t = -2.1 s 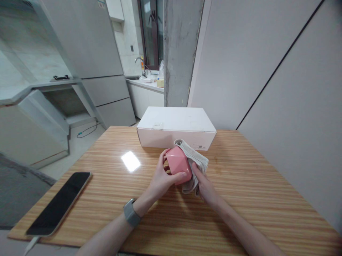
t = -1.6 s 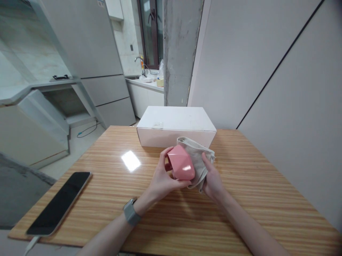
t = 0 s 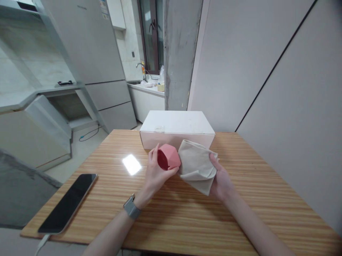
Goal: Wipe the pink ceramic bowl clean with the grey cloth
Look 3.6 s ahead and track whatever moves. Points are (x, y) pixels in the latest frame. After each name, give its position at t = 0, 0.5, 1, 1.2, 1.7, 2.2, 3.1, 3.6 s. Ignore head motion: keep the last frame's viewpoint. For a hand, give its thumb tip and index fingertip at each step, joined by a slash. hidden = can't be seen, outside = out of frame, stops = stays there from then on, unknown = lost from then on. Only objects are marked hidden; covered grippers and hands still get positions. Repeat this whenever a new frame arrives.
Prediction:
pink ceramic bowl: (169, 157) (175, 161) (219, 169) (228, 169) (231, 169) (227, 168) stops
grey cloth: (197, 166) (234, 213) (246, 217) (251, 218) stops
left hand: (176, 167)/(160, 143) (184, 172)/(168, 148) (225, 186)/(218, 151) (238, 183)/(230, 151) (244, 178)/(231, 155) (182, 189)/(181, 201) (177, 202)/(173, 214) (177, 203)/(174, 215)
right hand: (207, 155)/(195, 156) (241, 208)/(232, 194) unknown

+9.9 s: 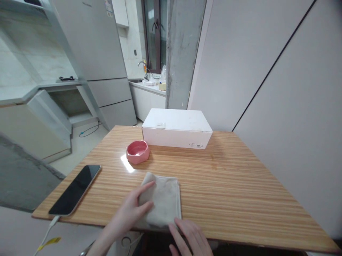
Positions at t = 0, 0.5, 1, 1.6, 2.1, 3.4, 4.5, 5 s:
grey cloth: (160, 201) (123, 194) (119, 194) stops
left hand: (152, 202)/(154, 183) (117, 195)/(119, 179) (179, 175)/(181, 181) (185, 179)/(184, 188) stops
right hand: (178, 239)/(171, 225) (216, 212)/(209, 201) (193, 167)/(194, 178) (188, 173)/(190, 184) (187, 176)/(190, 187) stops

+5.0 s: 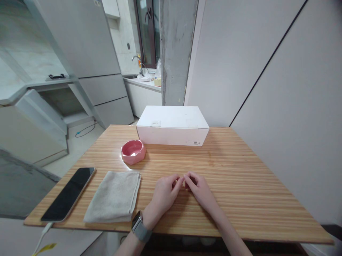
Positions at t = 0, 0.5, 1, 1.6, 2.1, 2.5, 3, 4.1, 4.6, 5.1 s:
pink ceramic bowl: (133, 151) (133, 151) (133, 151) (133, 151) (142, 150) (173, 152) (175, 153) stops
grey cloth: (114, 196) (114, 196) (114, 196) (114, 196) (114, 196) (114, 196) (114, 196) (154, 197) (197, 193) (208, 153)
left hand: (183, 178)/(181, 189) (183, 178)/(181, 189) (183, 178)/(181, 188) (151, 156)/(141, 144) (150, 153)/(138, 144) (180, 158)/(171, 144) (183, 168)/(168, 141) (154, 222)/(159, 205) (174, 169)/(163, 146) (181, 162)/(174, 143)
right hand: (183, 176)/(186, 185) (183, 175)/(186, 185) (183, 175)/(186, 185) (183, 174)/(187, 185) (183, 173)/(187, 184) (184, 173)/(187, 183) (183, 173)/(187, 184) (174, 183)/(159, 192) (202, 183)/(197, 181) (206, 149)/(205, 147)

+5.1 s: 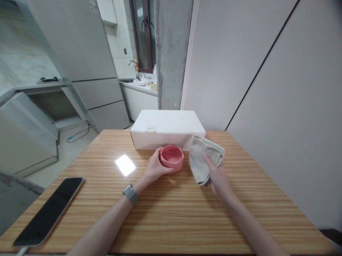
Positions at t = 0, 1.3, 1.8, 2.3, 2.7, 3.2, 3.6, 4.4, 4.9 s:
pink ceramic bowl: (172, 158) (171, 176) (170, 176) (168, 178) (171, 169) (170, 176) (172, 171) (166, 174) (165, 175)
grey cloth: (205, 159) (175, 162) (176, 162) (175, 163) (180, 157) (175, 161) (180, 157) (174, 159) (173, 161)
left hand: (177, 169)/(169, 148) (162, 152)/(175, 156) (166, 155)/(169, 159) (169, 155)/(173, 162) (170, 158)/(170, 158) (169, 158)/(173, 163) (167, 156)/(174, 155) (167, 157)/(172, 161) (165, 153)/(172, 162)
right hand: (203, 154)/(202, 152) (175, 178)/(166, 164) (169, 178)/(162, 166) (169, 180)/(162, 174) (171, 171)/(167, 169) (169, 175)/(170, 179) (172, 167)/(170, 172) (166, 171)/(166, 176) (163, 177)/(163, 177)

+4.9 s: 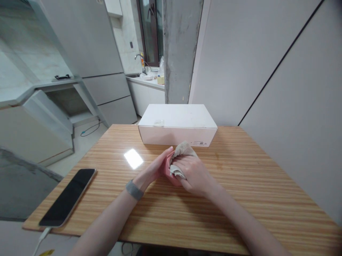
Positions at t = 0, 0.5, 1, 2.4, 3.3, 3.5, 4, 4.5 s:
pink ceramic bowl: (174, 171) (175, 172) (181, 169) (181, 168) (183, 165) (183, 169) (182, 166) (178, 173)
grey cloth: (182, 157) (183, 156) (188, 154) (188, 153) (190, 150) (189, 153) (190, 151) (185, 157)
left hand: (174, 148)/(182, 158) (176, 151)/(181, 156) (176, 151)/(184, 155) (177, 154)/(185, 154) (181, 156)/(185, 151) (176, 151)/(188, 158) (182, 156)/(186, 148) (174, 150)/(183, 157)
right hand: (172, 173)/(172, 173) (175, 171)/(174, 175) (180, 169)/(181, 173) (181, 168)/(183, 173) (182, 164)/(184, 171) (182, 165)/(185, 173) (182, 164)/(183, 171) (179, 173)/(179, 179)

